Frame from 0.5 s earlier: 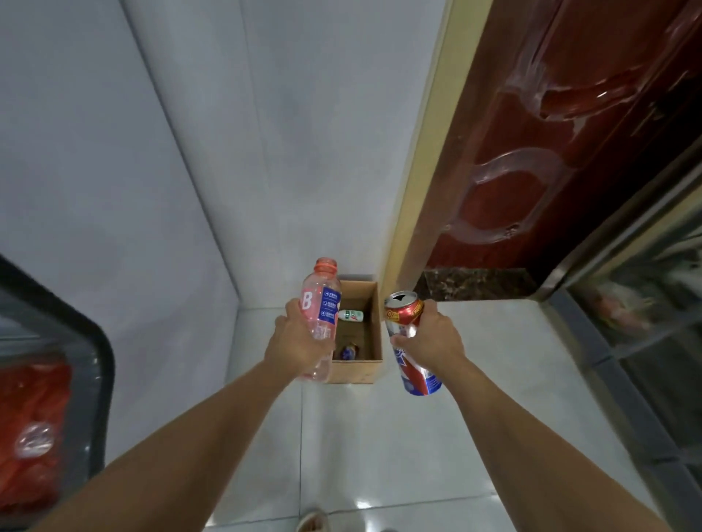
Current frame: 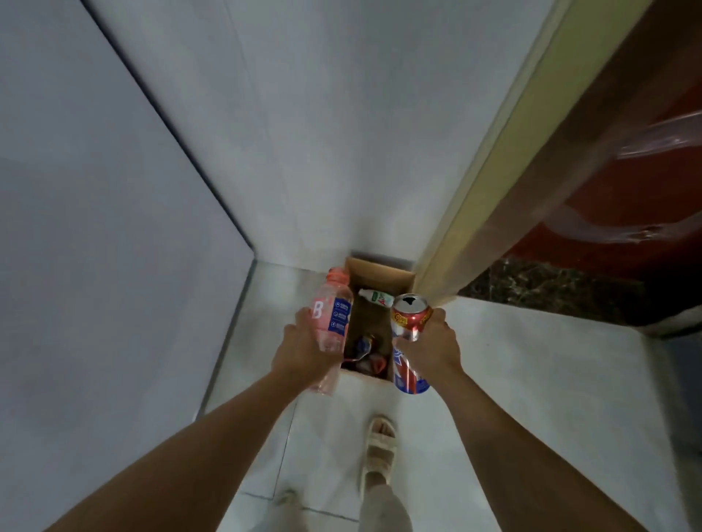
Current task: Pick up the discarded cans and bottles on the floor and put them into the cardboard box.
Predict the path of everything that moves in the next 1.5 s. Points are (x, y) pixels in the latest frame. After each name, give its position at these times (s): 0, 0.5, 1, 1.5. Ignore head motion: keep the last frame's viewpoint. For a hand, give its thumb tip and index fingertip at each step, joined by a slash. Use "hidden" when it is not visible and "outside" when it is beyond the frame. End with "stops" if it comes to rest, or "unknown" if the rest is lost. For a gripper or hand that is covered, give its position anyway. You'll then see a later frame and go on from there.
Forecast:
pink plastic bottle with blue label: (330, 327) (358, 314) (362, 328) (360, 327)
red and blue drink can: (410, 343) (388, 324) (378, 334) (380, 323)
left hand: (344, 351)/(313, 314) (366, 330)/(345, 307) (366, 341)/(351, 320) (363, 336)/(350, 319)
right hand: (393, 337)/(423, 314) (378, 324)/(401, 308) (370, 334)/(391, 323) (367, 332)/(385, 324)

